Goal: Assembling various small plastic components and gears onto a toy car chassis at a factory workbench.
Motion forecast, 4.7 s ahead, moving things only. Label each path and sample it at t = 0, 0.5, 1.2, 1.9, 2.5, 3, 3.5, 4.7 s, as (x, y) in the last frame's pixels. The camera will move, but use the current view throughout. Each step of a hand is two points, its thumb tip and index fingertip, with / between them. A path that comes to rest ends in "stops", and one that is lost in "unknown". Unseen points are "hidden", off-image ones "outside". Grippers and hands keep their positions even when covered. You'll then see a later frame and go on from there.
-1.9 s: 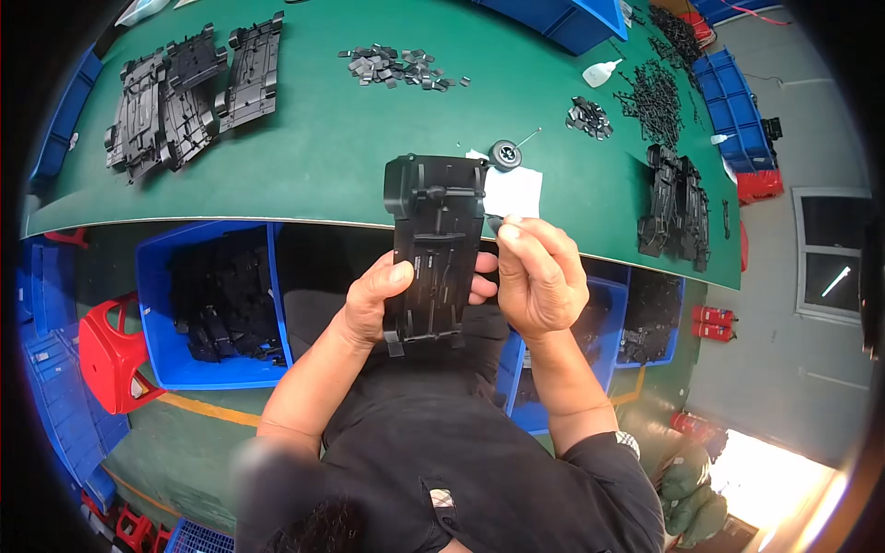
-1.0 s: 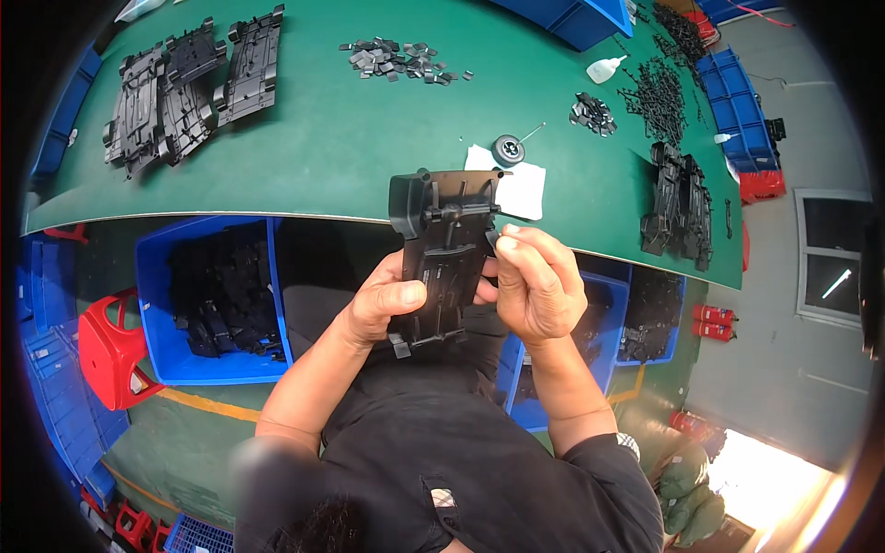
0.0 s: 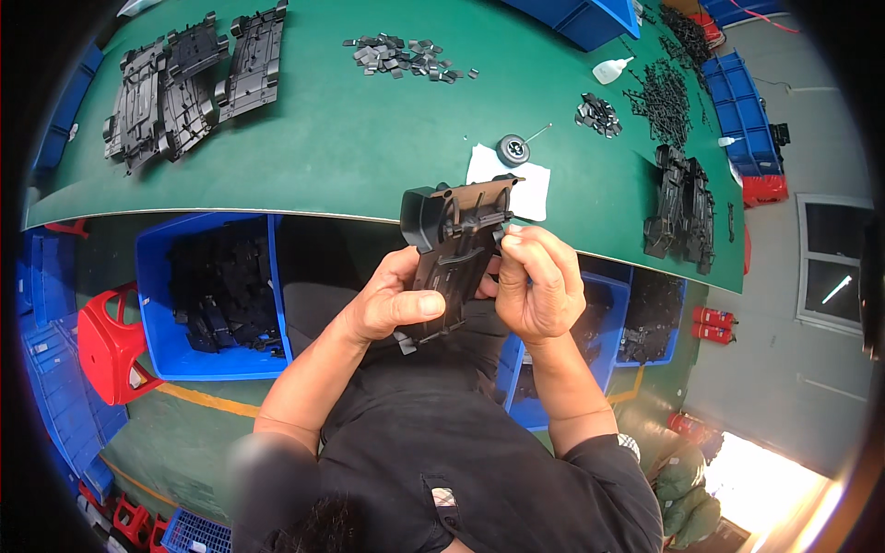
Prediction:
black toy car chassis: (454, 259) (435, 253) (348, 228) (354, 226) (374, 220) (373, 218) (371, 218) (437, 235)
small black plastic mud flap: (499, 234) (481, 228) (374, 174) (374, 168) (398, 160) (397, 159) (396, 159) (476, 210)
small black plastic mud flap: hidden hidden (415, 71) (448, 125) (525, 187) (513, 185) (508, 184) (456, 252)
left hand: (435, 304)/(483, 246) (420, 293)/(472, 242) (313, 228)/(394, 209) (322, 223)/(398, 204) (341, 213)/(411, 198) (340, 214)/(412, 201) (338, 214)/(413, 202) (431, 287)/(458, 223)
right hand: (499, 246)/(511, 236) (485, 242)/(495, 228) (423, 77)/(425, 71) (459, 121)/(458, 126) (532, 196)/(529, 184) (528, 190)/(518, 176) (521, 189)/(515, 176) (453, 263)/(456, 262)

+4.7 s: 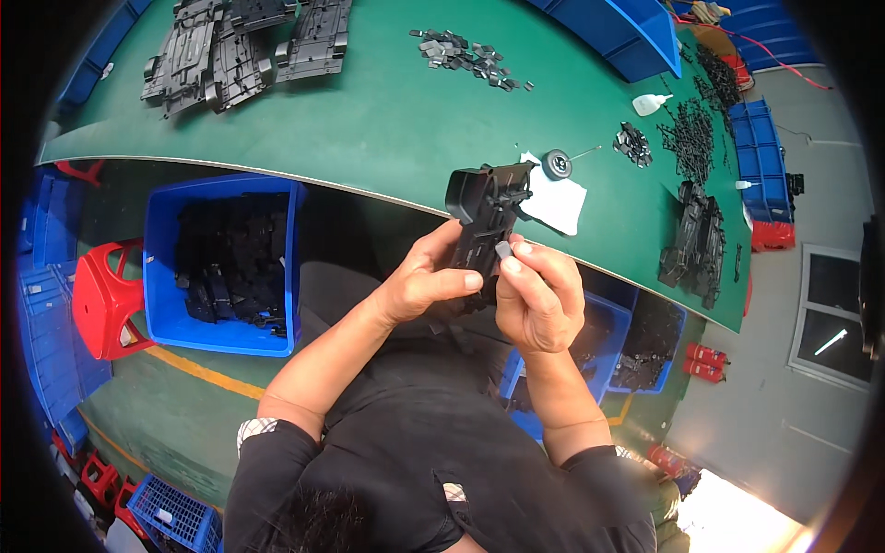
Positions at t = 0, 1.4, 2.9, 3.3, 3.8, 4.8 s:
black toy car chassis: (481, 232) (491, 232) (487, 235) (479, 236) (479, 253) (474, 257)
small black plastic mud flap: (523, 214) (531, 223) (523, 223) (518, 222) (521, 246) (516, 245)
small black plastic mud flap: (503, 250) (488, 244) (477, 248) (469, 250) (460, 268) (450, 260)
left hand: (474, 280)/(499, 225) (489, 295)/(505, 231) (488, 283)/(500, 238) (489, 285)/(498, 237) (486, 299)/(499, 262) (486, 299)/(498, 259)
right hand: (495, 261)/(506, 259) (486, 255)/(498, 252) (474, 258)/(486, 252) (469, 266)/(480, 259) (469, 285)/(490, 274) (478, 295)/(496, 286)

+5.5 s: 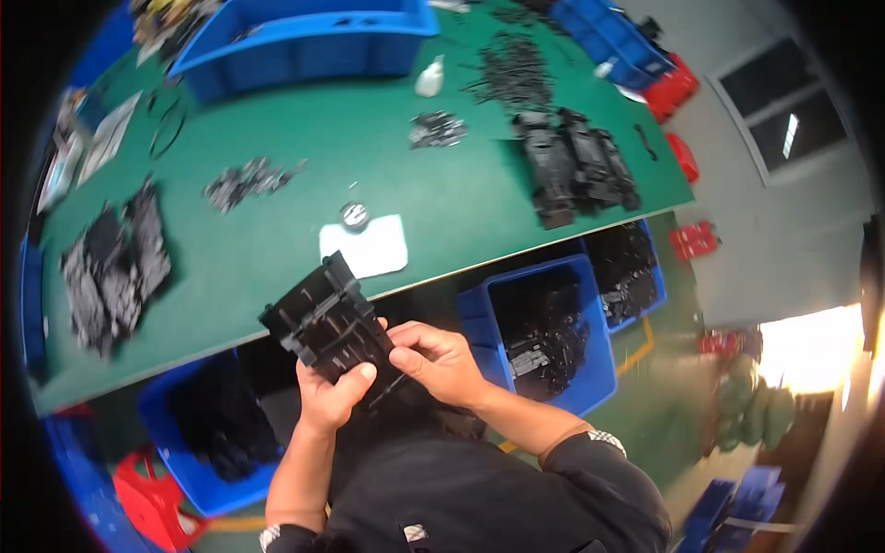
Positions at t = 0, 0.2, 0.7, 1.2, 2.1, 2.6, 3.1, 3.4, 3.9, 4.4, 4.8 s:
black toy car chassis: (336, 332) (444, 261) (599, 156) (589, 152) (585, 160) stops
black toy car chassis: (108, 246) (108, 246) (108, 246) (108, 246) (105, 230) (178, 313) (221, 323) (236, 328) (255, 329) (243, 334) (235, 342)
small black plastic mud flap: hidden hidden hidden hidden hidden hidden hidden (448, 153) (457, 228) (428, 282) (421, 298)
left hand: (371, 365)/(361, 315) (429, 348)/(403, 275) outside (360, 480)/(357, 445) (97, 229)/(97, 238) (206, 334)/(191, 305) (218, 338)/(231, 321) (228, 340)/(244, 327) (240, 338)/(254, 319) (236, 344)/(247, 323) (226, 354)/(238, 332)
right hand: (395, 355)/(388, 345) (491, 294)/(486, 290) (622, 162)/(613, 163) (613, 149)/(619, 148) (451, 203)/(457, 192) (427, 142)/(428, 134) (436, 142)/(438, 136) (446, 159)/(448, 152) (457, 227)/(454, 210) (429, 279)/(423, 264) (424, 294)/(416, 279)

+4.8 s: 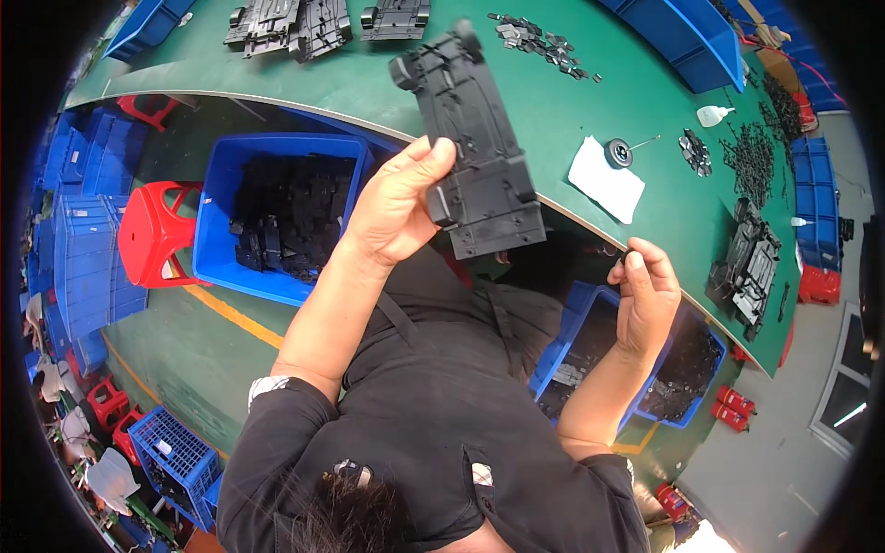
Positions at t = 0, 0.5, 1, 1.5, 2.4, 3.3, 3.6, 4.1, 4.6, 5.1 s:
black toy car chassis: (467, 144) (478, 153) (456, 154) (360, 133) (405, 128) (438, 133) (465, 116) (467, 112) (465, 110) (484, 107)
small black plastic mud flap: (625, 257) (590, 249) (563, 243) (549, 249) (542, 246) (555, 235) (582, 220) (593, 213) (588, 199) (630, 193)
left hand: (444, 145)/(472, 139) (462, 155)/(473, 141) (429, 144)/(476, 160) (324, 163)/(434, 123) (361, 127)/(447, 110) (433, 137)/(469, 121) (461, 127)/(483, 114) (469, 119)/(486, 105) stops
right hand: (634, 256)/(632, 240) (597, 256)/(604, 236) (569, 250)/(576, 235) (553, 255)/(560, 241) (548, 249)/(553, 236) (560, 242)/(565, 226) (589, 225)/(593, 205) (600, 218)/(602, 204) (594, 211)/(596, 193) (638, 198)/(641, 188)

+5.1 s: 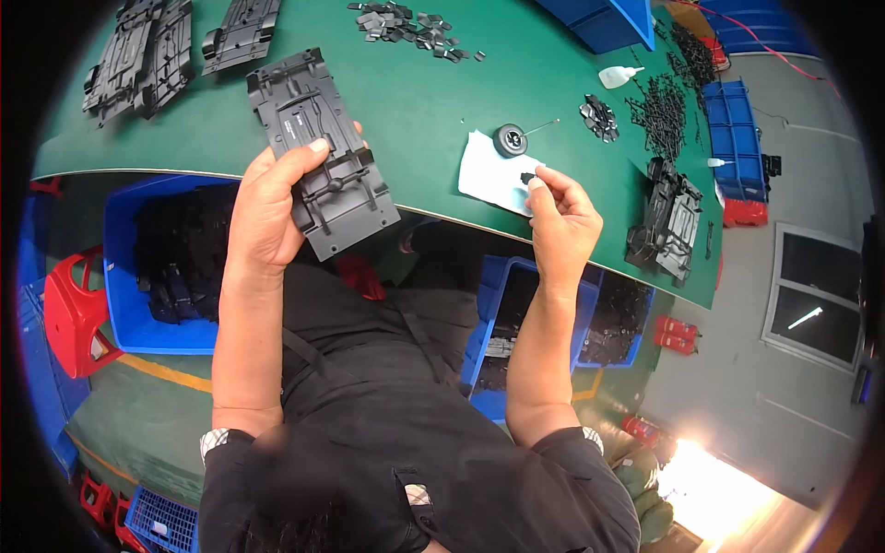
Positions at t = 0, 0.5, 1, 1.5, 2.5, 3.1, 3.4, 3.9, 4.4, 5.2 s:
black toy car chassis: (321, 153) (323, 153) (324, 152) (323, 151) (311, 150) (299, 165) (294, 178) (274, 201) (272, 211) (280, 198)
small black plastic mud flap: (528, 178) (516, 177) (513, 178) (480, 207) (413, 224) (414, 239) (416, 244) (420, 256) (420, 259) (413, 249)
right hand: (537, 183)/(540, 170) (525, 182)/(527, 168) (525, 180)/(526, 169) (483, 220)/(493, 214) (411, 237)/(417, 230) (411, 253)/(418, 247) (413, 258)/(418, 252) (413, 269)/(420, 266) (413, 272)/(422, 267) (413, 266)/(415, 256)

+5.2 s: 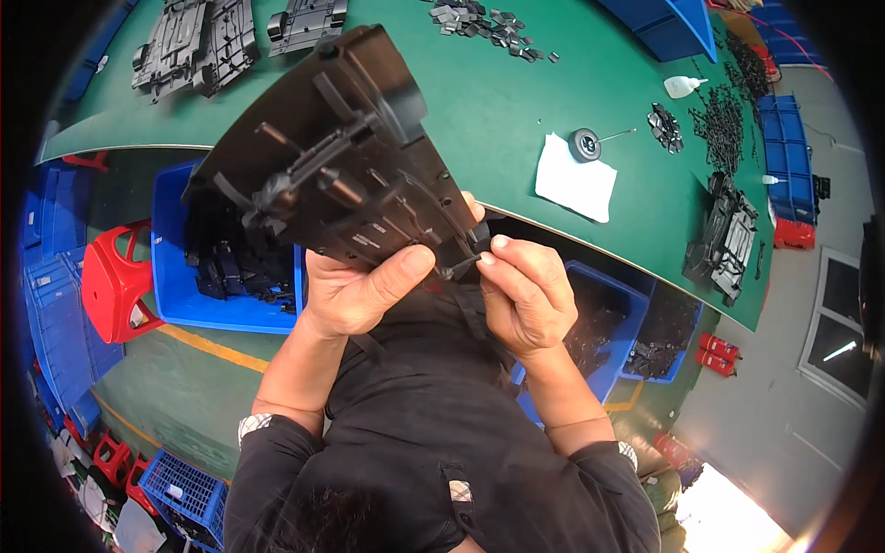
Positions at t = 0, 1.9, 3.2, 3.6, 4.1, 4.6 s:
black toy car chassis: (357, 187) (364, 142) (367, 140) (367, 139) (387, 143) (429, 149)
small black plastic mud flap: hidden (659, 173) (581, 179) (596, 178) (516, 265) (473, 285)
left hand: (425, 266)/(432, 194) (374, 146)/(387, 123) (379, 147)/(394, 125) (379, 146)/(394, 123) (416, 156)/(426, 127) (468, 188)/(470, 145)
right hand: (481, 265)/(487, 255) (671, 174)/(661, 168) (593, 183)/(592, 172) (606, 189)/(606, 176) (519, 268)/(530, 276) (468, 296)/(478, 297)

